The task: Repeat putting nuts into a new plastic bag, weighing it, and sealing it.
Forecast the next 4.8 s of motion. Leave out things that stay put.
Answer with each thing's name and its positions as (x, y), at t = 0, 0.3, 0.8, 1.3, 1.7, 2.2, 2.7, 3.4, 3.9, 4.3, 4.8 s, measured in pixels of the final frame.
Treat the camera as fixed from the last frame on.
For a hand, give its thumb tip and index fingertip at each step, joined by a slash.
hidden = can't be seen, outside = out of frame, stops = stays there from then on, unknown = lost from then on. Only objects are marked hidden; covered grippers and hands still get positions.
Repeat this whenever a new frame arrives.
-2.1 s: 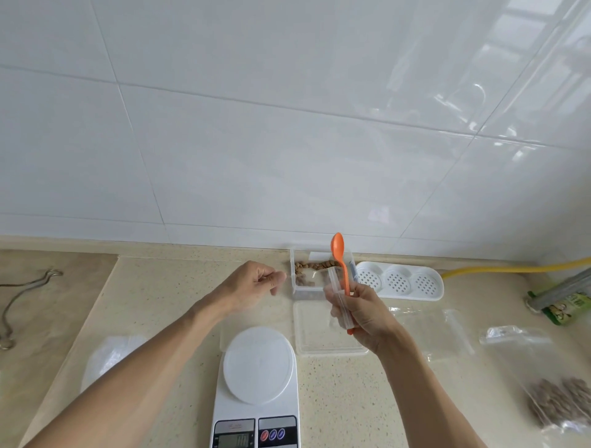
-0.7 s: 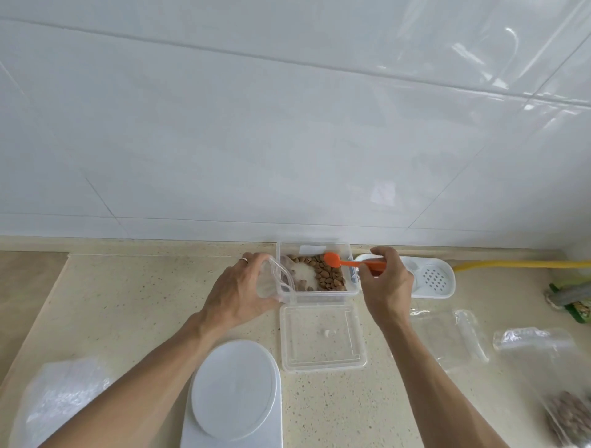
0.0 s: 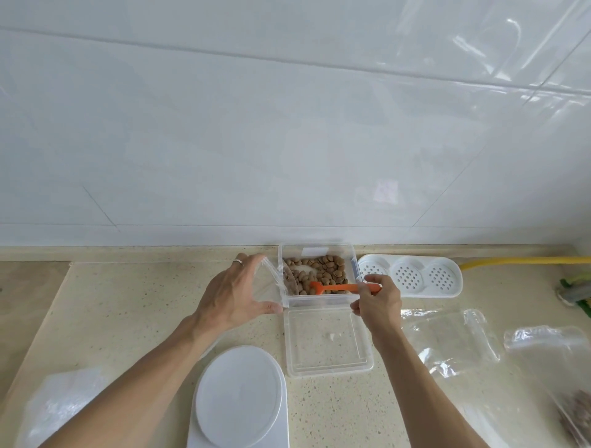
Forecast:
orange plastic spoon: (349, 287) (351, 284) (337, 288) (359, 272) (343, 268) (334, 251) (344, 240) (343, 232) (361, 230) (329, 279) (338, 279)
clear zip bag: (259, 286) (267, 281) (263, 277) (271, 272) (273, 270) (287, 271) (303, 269) (293, 250) (278, 258) (249, 263) (255, 265)
left hand: (285, 311)/(262, 251) (293, 302)/(274, 244) (286, 301)/(272, 243) (293, 297)/(277, 240) (294, 290)/(281, 239) (306, 290)/(295, 225) (323, 296)/(305, 213) (309, 264)/(296, 218) (295, 269)/(276, 217) (269, 282)/(249, 226) (274, 284)/(255, 226)
right hand: (363, 282)/(366, 277) (375, 287)/(376, 281) (349, 285)/(347, 281) (377, 275)/(378, 270) (364, 263)/(362, 260) (359, 249)/(355, 248) (365, 235)/(361, 234) (360, 229)/(355, 229) (385, 233)/(379, 230) (345, 278)/(336, 280) (362, 283)/(357, 278)

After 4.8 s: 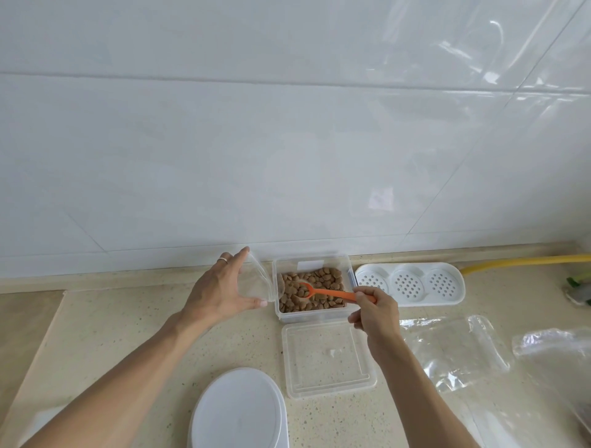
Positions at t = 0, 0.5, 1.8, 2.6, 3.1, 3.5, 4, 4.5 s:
orange plastic spoon: (334, 293) (350, 269) (335, 290) (345, 290) (352, 267) (338, 272) (333, 261) (342, 287)
clear zip bag: (248, 284) (279, 281) (248, 291) (255, 285) (282, 284) (287, 286) (278, 278) (254, 285)
left hand: (268, 302)/(246, 244) (295, 301)/(279, 246) (270, 309)/(248, 251) (273, 300)/(255, 248) (297, 304)/(284, 248) (310, 302)/(297, 246) (298, 288)/(281, 238) (271, 299)/(258, 250)
right hand: (359, 295)/(353, 291) (379, 267)/(373, 264) (354, 291)/(343, 292) (373, 296)/(365, 290) (384, 264)/(373, 261) (368, 269)/(356, 267) (357, 259)/(344, 261) (364, 285)/(352, 288)

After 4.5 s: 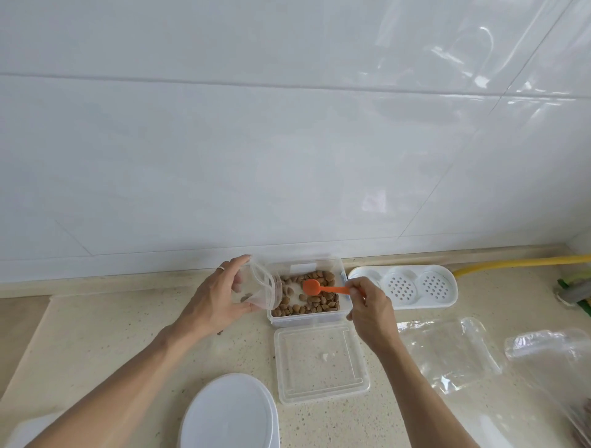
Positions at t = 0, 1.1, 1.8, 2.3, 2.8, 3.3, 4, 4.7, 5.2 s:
orange plastic spoon: (333, 290) (353, 274) (326, 273) (324, 260) (351, 259) (415, 409) outside stops
clear zip bag: (245, 289) (266, 285) (280, 287) (271, 280) (272, 290) (332, 397) outside (338, 441) (262, 410)
left hand: (262, 303)/(249, 254) (280, 299)/(269, 255) (297, 301)/(291, 251) (293, 288)/(275, 239) (294, 301)/(275, 246) (370, 414)/(349, 322) outside/(374, 373) (328, 428)/(336, 388) (233, 403)/(235, 386)
right hand: (356, 288)/(344, 291) (385, 278)/(377, 274) (356, 268)/(344, 268) (347, 256)/(334, 260) (386, 264)/(372, 259) (441, 435)/(443, 429) outside (395, 401)/(387, 421) (333, 398)/(326, 404)

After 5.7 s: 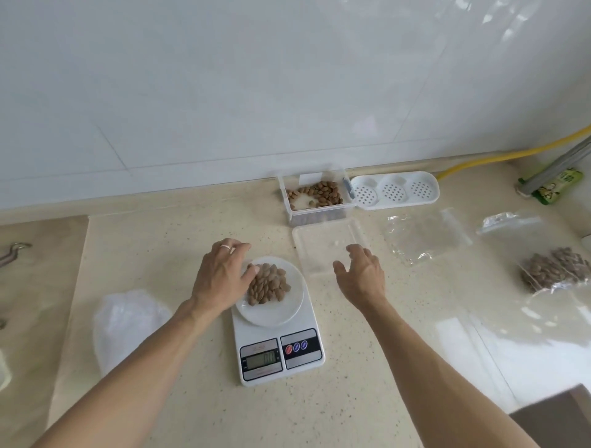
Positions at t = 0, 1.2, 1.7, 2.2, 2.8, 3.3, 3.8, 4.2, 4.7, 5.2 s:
clear zip bag: (286, 275) (286, 275) (306, 288) (313, 257) (343, 242) (370, 239) (372, 237) (388, 254) (467, 243) (546, 239)
left hand: (255, 266)/(246, 246) (264, 291)/(250, 256) (321, 251)/(318, 237) (337, 215)/(321, 227) (364, 174)/(358, 188) (386, 184)/(383, 194) (388, 184)/(380, 195) (424, 198)/(418, 209) (489, 199)/(484, 210) (549, 196)/(547, 203)
right hand: (337, 262)/(348, 248) (318, 259)/(327, 235) (361, 281)/(365, 284) (355, 258)/(352, 257) (403, 205)/(397, 226) (418, 202)/(413, 217) (409, 209)/(409, 216) (422, 208)/(425, 218) (518, 216)/(516, 231) (554, 265)/(557, 272)

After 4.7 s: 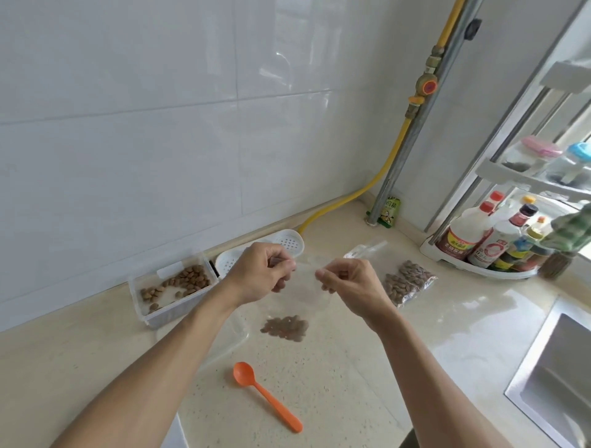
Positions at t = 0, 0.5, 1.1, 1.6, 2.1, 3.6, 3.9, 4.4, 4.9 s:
clear zip bag: (294, 303) (377, 265) (384, 273) stops
clear zip bag: (299, 287) (299, 287) (299, 287) (299, 287) (299, 287) (112, 428) (105, 438) stops
left hand: (292, 262)/(290, 273) (359, 235)/(360, 241) (364, 255)/(352, 256) (326, 257)/(313, 254) (287, 301)/(273, 285) (66, 427)/(57, 400) (74, 432)/(53, 399) outside outside
right hand: (315, 271)/(319, 284) (386, 288)/(394, 291) (407, 279)/(417, 277) (353, 260)/(360, 259) (314, 290)/(326, 268) (173, 405)/(173, 389) (176, 411)/(185, 381) outside outside

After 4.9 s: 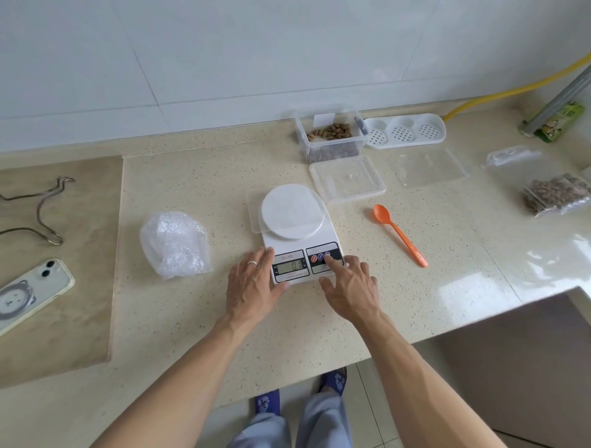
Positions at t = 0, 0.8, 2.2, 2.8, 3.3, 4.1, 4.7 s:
orange plastic spoon: (401, 235) (401, 235) (352, 164) (372, 109) (364, 95) (349, 115) (363, 112)
clear zip bag: (286, 211) (286, 211) (302, 198) (318, 139) (300, 133) (313, 137) (293, 128)
left hand: (288, 280)/(268, 245) (332, 239)/(318, 207) (317, 171)/(315, 178) (324, 120)/(324, 134) (291, 86)/(289, 125) (332, 155)/(324, 107) (306, 143)/(296, 111)
right hand: (322, 274)/(327, 250) (382, 252)/(396, 242) (343, 185)/(338, 182) (349, 138)/(345, 138) (341, 123)/(328, 123) (327, 132)/(324, 143) (370, 108)/(368, 104)

